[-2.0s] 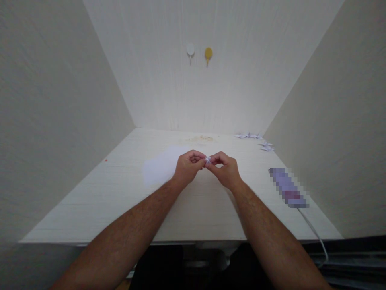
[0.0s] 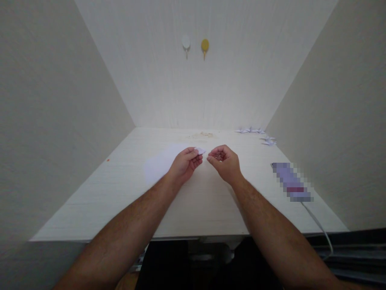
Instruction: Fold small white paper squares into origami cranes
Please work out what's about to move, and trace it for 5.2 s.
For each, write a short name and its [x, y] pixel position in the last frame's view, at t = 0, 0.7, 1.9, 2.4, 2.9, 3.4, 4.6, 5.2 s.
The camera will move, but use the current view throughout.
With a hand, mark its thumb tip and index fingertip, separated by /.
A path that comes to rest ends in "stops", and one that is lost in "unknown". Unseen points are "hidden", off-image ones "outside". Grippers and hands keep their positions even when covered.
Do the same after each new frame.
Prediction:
small white origami crane: [201, 152] [207, 155] [208, 156] [208, 160] [208, 154] [208, 154] [207, 159] [205, 155]
left hand: [201, 151]/[197, 151] [208, 157]/[206, 158] [210, 160]/[206, 160] [208, 159]/[207, 159] [209, 156]/[206, 156] [210, 158]/[206, 158] [210, 159]/[207, 155] [208, 158]/[203, 150]
right hand: [208, 156]/[212, 153] [208, 157]/[209, 151] [210, 156]/[212, 157] [209, 159]/[211, 156] [209, 155]/[212, 155] [209, 156]/[212, 155] [210, 158]/[211, 160] [209, 158]/[208, 160]

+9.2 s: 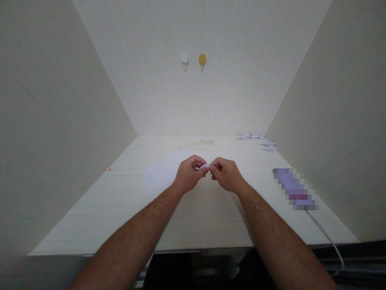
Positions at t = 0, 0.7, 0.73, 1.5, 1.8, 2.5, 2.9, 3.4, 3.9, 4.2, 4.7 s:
right hand: [210, 167]/[211, 171] [212, 166]/[212, 168] [212, 165]/[212, 168] [210, 162]/[212, 163] [212, 166]/[210, 167] [213, 165]/[215, 163] [210, 165]/[211, 167] [210, 170]/[212, 176] [211, 167]/[214, 172] [215, 165]/[217, 171] [216, 167]/[218, 173]

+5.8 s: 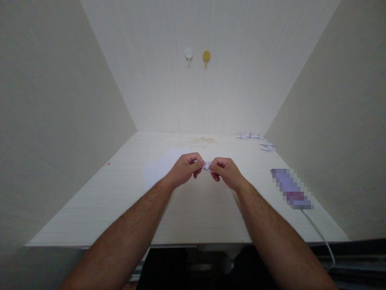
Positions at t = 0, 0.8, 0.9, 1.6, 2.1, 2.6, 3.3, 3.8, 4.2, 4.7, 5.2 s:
small white origami crane: [207, 166] [207, 166] [207, 167] [208, 166] [208, 162] [209, 156] [217, 152] [238, 143] [247, 139] stops
left hand: [206, 162]/[201, 168] [201, 164]/[199, 168] [201, 164]/[199, 168] [199, 165]/[200, 168] [197, 163]/[197, 167] [205, 160]/[203, 162] [204, 157]/[208, 159] [213, 169]/[213, 173] stops
right hand: [209, 167]/[212, 171] [214, 167]/[216, 173] [215, 168]/[217, 173] [220, 169]/[217, 174] [222, 161]/[222, 168] [209, 159]/[214, 156] [222, 149]/[221, 152] unknown

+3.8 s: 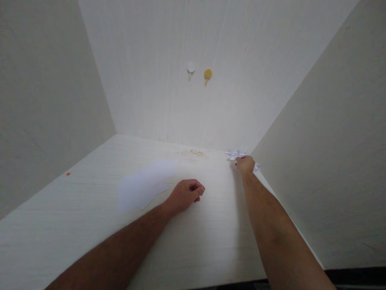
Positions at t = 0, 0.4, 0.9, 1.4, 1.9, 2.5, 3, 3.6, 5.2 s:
small white origami crane: [228, 162] [236, 158] [234, 157] [235, 157] [235, 157] [235, 157] [235, 157] [238, 156] [250, 160]
white paper square: hidden hidden hidden hidden [153, 169] [154, 167] [157, 166] [191, 178] [192, 181]
left hand: [204, 190]/[203, 193] [204, 189]/[203, 194] [204, 189]/[203, 194] [204, 191]/[203, 195] [161, 175]/[148, 166] [157, 176]/[147, 164] [154, 176]/[147, 165] [192, 181]/[187, 174] [191, 181]/[186, 172]

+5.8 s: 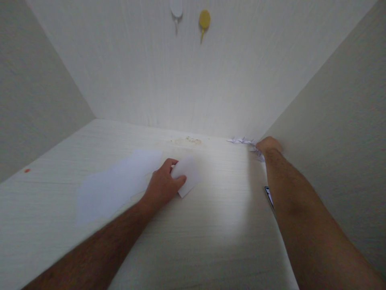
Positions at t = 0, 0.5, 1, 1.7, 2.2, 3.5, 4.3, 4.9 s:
white paper square: [185, 176] [186, 177] [192, 174] [182, 173] [189, 173] [182, 192] [184, 188] [186, 183]
left hand: [184, 176]/[179, 165] [184, 176]/[179, 166] [188, 179]/[182, 170] [174, 167]/[169, 165] [181, 176]/[179, 173] [188, 179]/[184, 182] [186, 176]/[183, 179] [184, 173]/[182, 175]
right hand: [258, 146]/[260, 145] [260, 147]/[262, 146] [213, 143]/[213, 150] [199, 181]/[194, 163] [202, 171]/[206, 173] [193, 178]/[198, 182] [190, 178]/[196, 180] [190, 176]/[195, 184]

